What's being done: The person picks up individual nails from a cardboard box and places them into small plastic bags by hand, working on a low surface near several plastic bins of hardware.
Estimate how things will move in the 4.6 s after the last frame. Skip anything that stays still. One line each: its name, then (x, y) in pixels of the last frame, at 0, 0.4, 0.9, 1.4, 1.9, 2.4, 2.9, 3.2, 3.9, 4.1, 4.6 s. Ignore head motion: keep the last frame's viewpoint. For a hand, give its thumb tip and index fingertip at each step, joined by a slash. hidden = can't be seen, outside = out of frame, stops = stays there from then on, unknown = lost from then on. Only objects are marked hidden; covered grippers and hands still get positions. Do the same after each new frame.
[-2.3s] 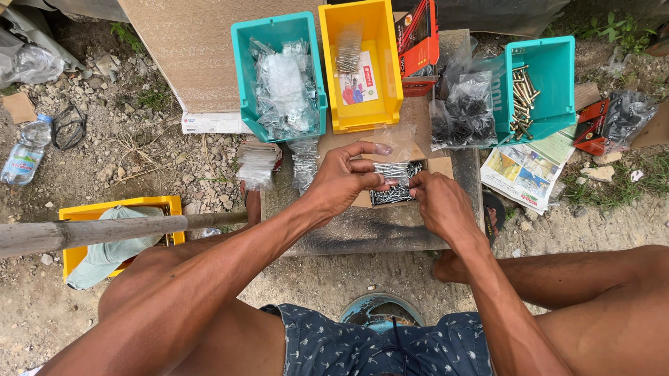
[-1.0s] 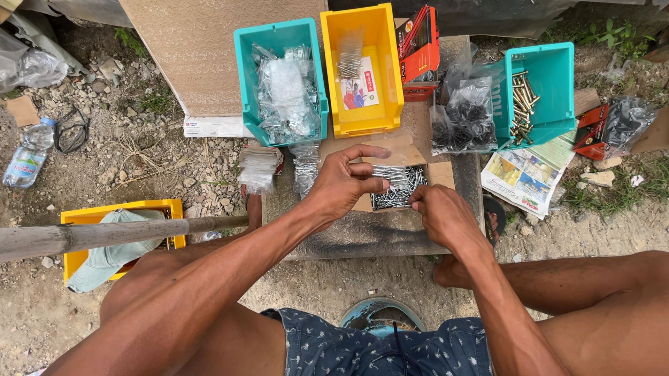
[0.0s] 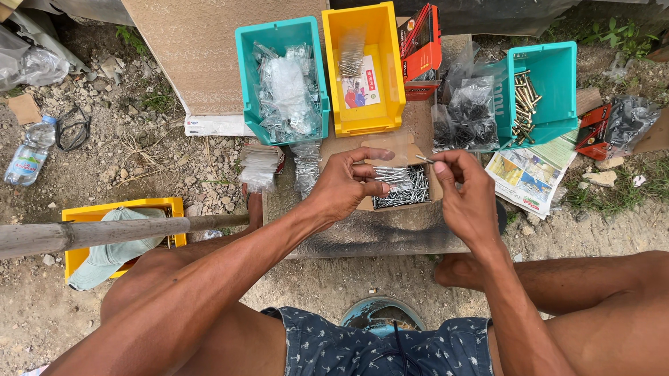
silver nail: (425, 159) (432, 150) (437, 148) (408, 163) hidden hidden hidden hidden hidden hidden hidden
left hand: (388, 192)/(389, 156) (388, 194)/(392, 160) (378, 197)/(390, 170) (381, 200)/(398, 178) (385, 202)/(401, 180) (388, 195)/(395, 173) (390, 193)/(395, 173) (391, 193)/(393, 170) (396, 190)/(393, 162) stops
right hand: (441, 162)/(432, 158) (446, 155)/(441, 149) (453, 153)/(462, 143) (418, 160)/(425, 146) (419, 154)/(420, 132) (402, 183)/(402, 165) (399, 177)/(398, 169) (402, 173)/(403, 167) (415, 160)/(417, 152) (405, 170)/(414, 165) (416, 163)/(424, 149)

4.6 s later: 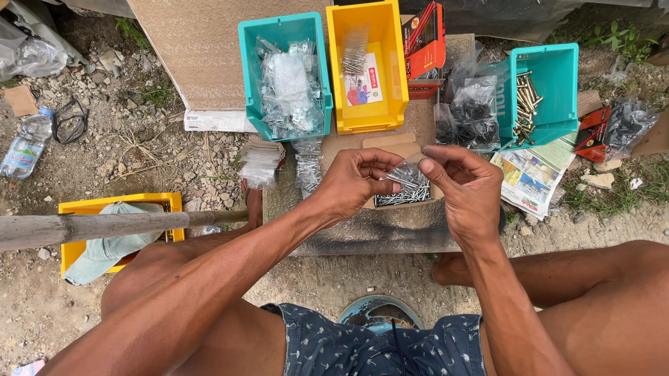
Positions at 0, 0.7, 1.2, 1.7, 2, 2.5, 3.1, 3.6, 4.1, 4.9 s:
small clear plastic bag of nails: (403, 174) (400, 170) (400, 171) (401, 170) (402, 167) (405, 163) (410, 160) (401, 161) stops
left hand: (401, 190)/(399, 162) (406, 178)/(407, 161) (404, 161)/(401, 154) (398, 162)/(399, 153) (401, 161)/(401, 152) (399, 153)/(401, 152) (409, 158)/(402, 139) (397, 147)/(399, 140) (401, 176)/(398, 141) (391, 172)/(399, 138)
right hand: (420, 161)/(427, 147) (415, 160)/(411, 154) (406, 170)/(404, 164) (416, 164)/(413, 160) (416, 162)/(414, 160) (417, 161)/(415, 155) (421, 157)/(422, 153) (407, 188)/(407, 181) (411, 187)/(422, 190) (407, 187)/(411, 186)

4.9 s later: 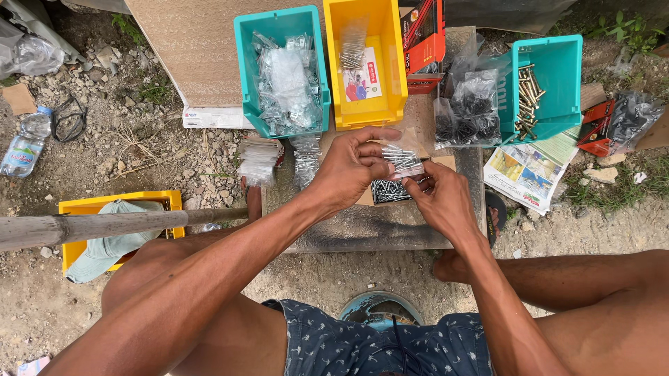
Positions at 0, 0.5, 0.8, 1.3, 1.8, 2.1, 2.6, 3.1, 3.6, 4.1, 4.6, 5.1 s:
small clear plastic bag of nails: (401, 159) (401, 159) (402, 158) (402, 158) (402, 160) (402, 161) (401, 163) (402, 165) (400, 165) (402, 171) stops
silver nail: hidden hidden hidden hidden hidden hidden hidden hidden (429, 150) (408, 157) (406, 163) hidden
left hand: (391, 169)/(398, 134) (388, 172)/(398, 133) (387, 171)/(397, 134) (390, 166)/(399, 134) (394, 165)/(401, 138) (394, 164)/(403, 139) (396, 164)/(403, 141) (399, 162)/(405, 141) (399, 176)/(400, 146) (400, 186)/(405, 160) stops
right hand: (407, 184)/(411, 182) (404, 184)/(410, 184) (405, 185)/(408, 182) (405, 186)/(408, 183) (404, 186)/(410, 186) (404, 185)/(410, 187) (405, 185)/(413, 187) (406, 185)/(413, 188) (443, 155)/(444, 148) (422, 156)/(422, 149) (417, 169)/(418, 159) (427, 161)/(437, 132)

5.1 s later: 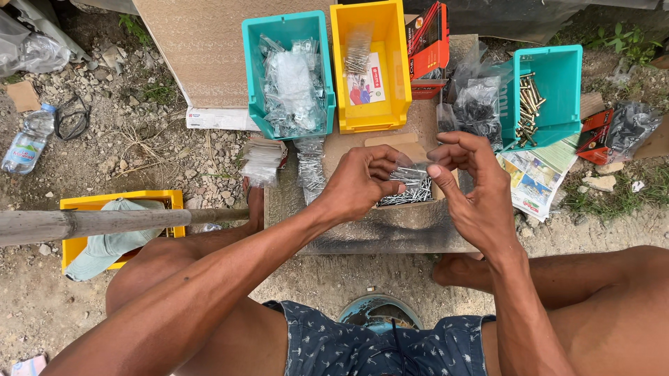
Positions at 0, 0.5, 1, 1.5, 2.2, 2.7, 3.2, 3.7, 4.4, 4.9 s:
silver nail: hidden hidden hidden hidden (424, 167) (438, 152) (417, 161) hidden hidden hidden
left hand: (406, 189)/(411, 161) (405, 190)/(411, 160) (398, 182)/(403, 155) (398, 183)/(401, 155) (392, 185)/(399, 159) (391, 187)/(398, 161) (393, 192)/(400, 169) (391, 191)/(400, 166) (397, 195)/(405, 173) (398, 194)/(407, 168)
right hand: (432, 165)/(443, 137) (424, 169)/(438, 137) (425, 178)/(422, 170) (415, 193)/(416, 186) (437, 172)/(434, 168) (452, 156)/(450, 150) (431, 164)/(426, 156) (429, 168)/(430, 161) (415, 172)/(420, 165) (423, 168)/(425, 164)

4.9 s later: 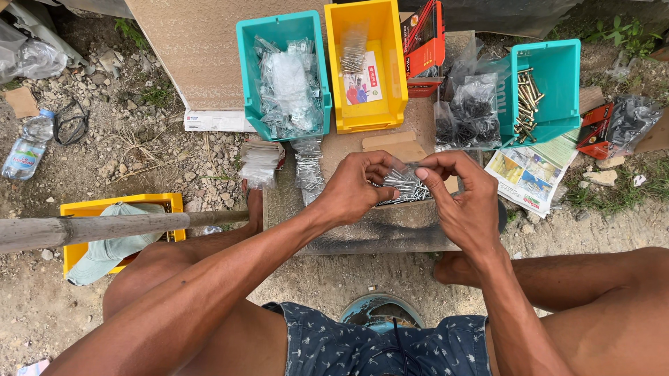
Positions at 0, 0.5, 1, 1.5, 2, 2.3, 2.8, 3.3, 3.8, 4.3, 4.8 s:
small clear plastic bag of nails: (401, 180) (391, 171) (390, 172) (390, 175) stops
silver nail: hidden hidden hidden (422, 160) (408, 163) (407, 163) hidden hidden hidden hidden hidden
left hand: (395, 193)/(403, 167) (388, 186)/(392, 160) (386, 186)/(390, 161) (383, 188)/(392, 167) (381, 193)/(393, 175) (380, 193)/(392, 175) (387, 192)/(394, 165) (390, 190)/(397, 165) (383, 192)/(390, 163) stops
right hand: (419, 167)/(421, 163) (425, 179)/(421, 173) (418, 191)/(414, 187) (429, 160)/(435, 155) (419, 165)/(420, 159) (421, 165)/(418, 158) (429, 165)/(421, 140) (414, 188)/(412, 185) (410, 188)/(414, 187) (410, 189)/(416, 187) (412, 188)/(420, 189)

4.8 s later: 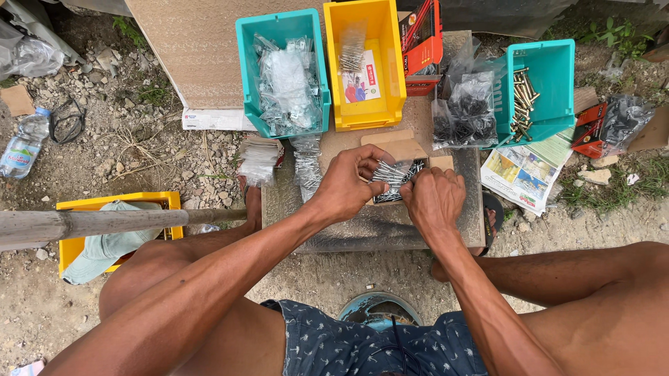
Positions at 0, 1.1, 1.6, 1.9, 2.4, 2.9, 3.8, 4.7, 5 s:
left hand: (381, 188)/(388, 161) (385, 190)/(392, 166) (386, 192)/(396, 169) (387, 194)/(397, 172) (390, 194)/(398, 169) (393, 190)/(400, 165) (385, 188)/(392, 164) stops
right hand: (410, 185)/(417, 186) (428, 156)/(429, 151) (416, 166)/(412, 158) (393, 188)/(402, 178) (409, 176)/(425, 141) (405, 171)/(407, 163) (417, 192)/(417, 186) (413, 188)/(416, 179) (412, 188)/(413, 179)

